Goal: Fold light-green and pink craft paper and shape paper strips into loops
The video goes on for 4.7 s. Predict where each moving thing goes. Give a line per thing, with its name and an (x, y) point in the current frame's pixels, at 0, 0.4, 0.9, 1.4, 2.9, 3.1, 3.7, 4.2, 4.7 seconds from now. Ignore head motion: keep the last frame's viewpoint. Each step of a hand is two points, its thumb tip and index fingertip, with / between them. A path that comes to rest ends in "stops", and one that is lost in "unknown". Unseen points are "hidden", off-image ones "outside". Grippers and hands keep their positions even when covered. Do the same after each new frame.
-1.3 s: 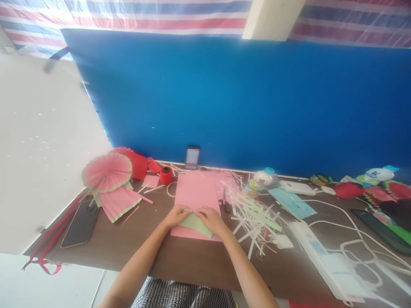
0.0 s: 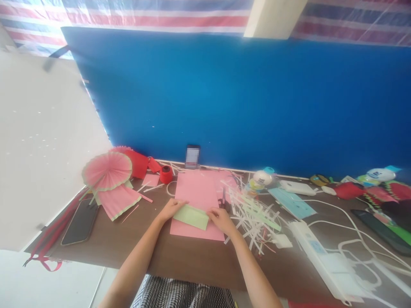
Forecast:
light-green paper sheet: (192, 216) (193, 222) (196, 227) (196, 227) (200, 223) stops
right hand: (208, 211)/(208, 218) (197, 213)/(195, 215) (200, 215)/(199, 222) (199, 217)/(198, 222) (213, 213)/(211, 217) (213, 213)/(211, 218) (197, 214)/(197, 220) (212, 220)/(212, 226) (208, 215)/(205, 217)

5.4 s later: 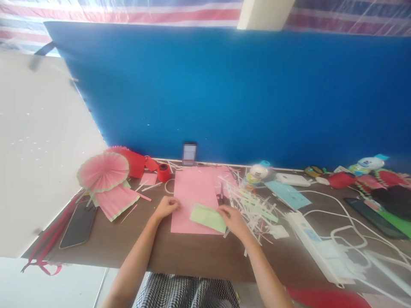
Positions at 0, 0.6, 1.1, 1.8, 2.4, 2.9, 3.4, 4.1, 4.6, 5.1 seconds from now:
light-green paper sheet: (208, 218) (198, 218) (195, 222) (193, 222) (194, 221) (199, 225) (199, 218) (196, 216) (195, 218) (193, 225)
left hand: (182, 204)/(184, 207) (188, 206)/(190, 202) (191, 208)/(192, 209) (186, 205)/(187, 208) (187, 207)/(190, 204) (186, 212)/(189, 215) (188, 205)/(191, 202) (189, 207)/(189, 200) (188, 204)/(190, 206) (190, 206)/(191, 209)
right hand: (217, 209)/(215, 214) (210, 214)/(208, 214) (201, 212)/(199, 209) (211, 215)/(212, 222) (202, 209)/(199, 213) (206, 211)/(204, 216) (209, 208)/(205, 206) (209, 207)/(206, 210) (204, 208)/(202, 210) (197, 209)/(197, 215)

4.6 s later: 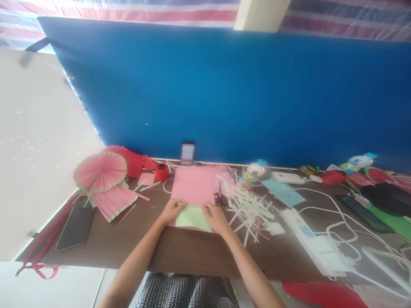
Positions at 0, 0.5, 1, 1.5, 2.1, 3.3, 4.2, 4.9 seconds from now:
light-green paper sheet: (193, 217) (192, 224) (191, 215) (193, 223) (201, 223) (193, 226) (190, 223) (201, 222)
right hand: (203, 207)/(201, 209) (196, 208)/(196, 214) (211, 207)/(208, 205) (200, 209)/(198, 214) (211, 209)/(208, 211) (194, 209)/(191, 211) (196, 207)/(194, 211) (209, 205)/(206, 210)

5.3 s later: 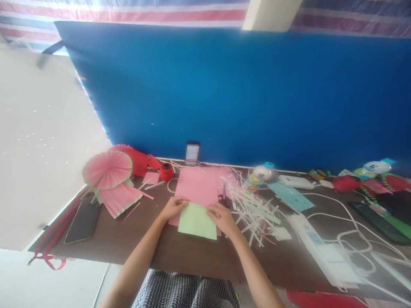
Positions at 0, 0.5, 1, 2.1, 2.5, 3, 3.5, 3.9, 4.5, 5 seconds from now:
light-green paper sheet: (198, 221) (198, 224) (196, 228) (193, 229) (202, 227) (196, 225) (193, 227) (193, 229) (194, 219) (196, 220)
left hand: (189, 204)/(190, 202) (190, 207)/(191, 205) (191, 207)/(193, 209) (192, 210)/(195, 212) (184, 205)/(187, 209) (190, 204)/(192, 202) (191, 209)/(192, 204) (190, 205)/(188, 211) (180, 194)/(186, 191) (190, 206)/(192, 199)
right hand: (208, 210)/(205, 210) (210, 208)/(207, 209) (203, 209)/(199, 210) (200, 211)/(197, 215) (212, 211)/(208, 214) (207, 212)/(204, 208) (205, 212)/(201, 212) (205, 208)/(204, 213) (211, 211)/(210, 217) (209, 212)/(207, 208)

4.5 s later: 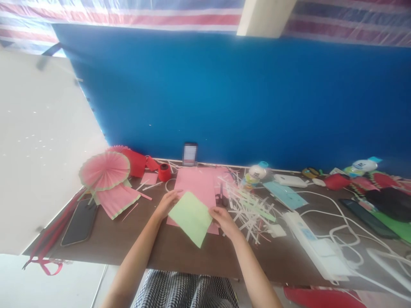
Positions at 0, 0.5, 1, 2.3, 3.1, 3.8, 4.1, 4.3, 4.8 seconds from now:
left hand: (178, 193)/(184, 191) (188, 205)/(190, 199) (185, 203)/(187, 196) (194, 194)/(196, 196) stops
right hand: (208, 209)/(208, 216) (207, 211)/(205, 207) (201, 202)/(200, 201) (198, 194)/(197, 194) stops

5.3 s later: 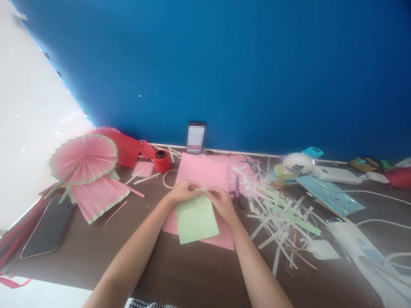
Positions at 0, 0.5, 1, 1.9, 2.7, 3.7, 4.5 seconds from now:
light-green paper sheet: (196, 218) (198, 218) (198, 219) (200, 221) (200, 220) (203, 196) (203, 197)
left hand: (203, 190)/(201, 194) (202, 190)/(198, 195) (202, 193)/(199, 197) (203, 193)/(202, 197) (203, 195)/(201, 196) (197, 181)/(196, 169) (199, 183)/(200, 181)
right hand: (206, 191)/(205, 193) (208, 189)/(207, 192) (205, 192)/(204, 193) (206, 192)/(205, 192) (205, 192)/(205, 193) (220, 186)/(219, 185) (221, 184)/(219, 184)

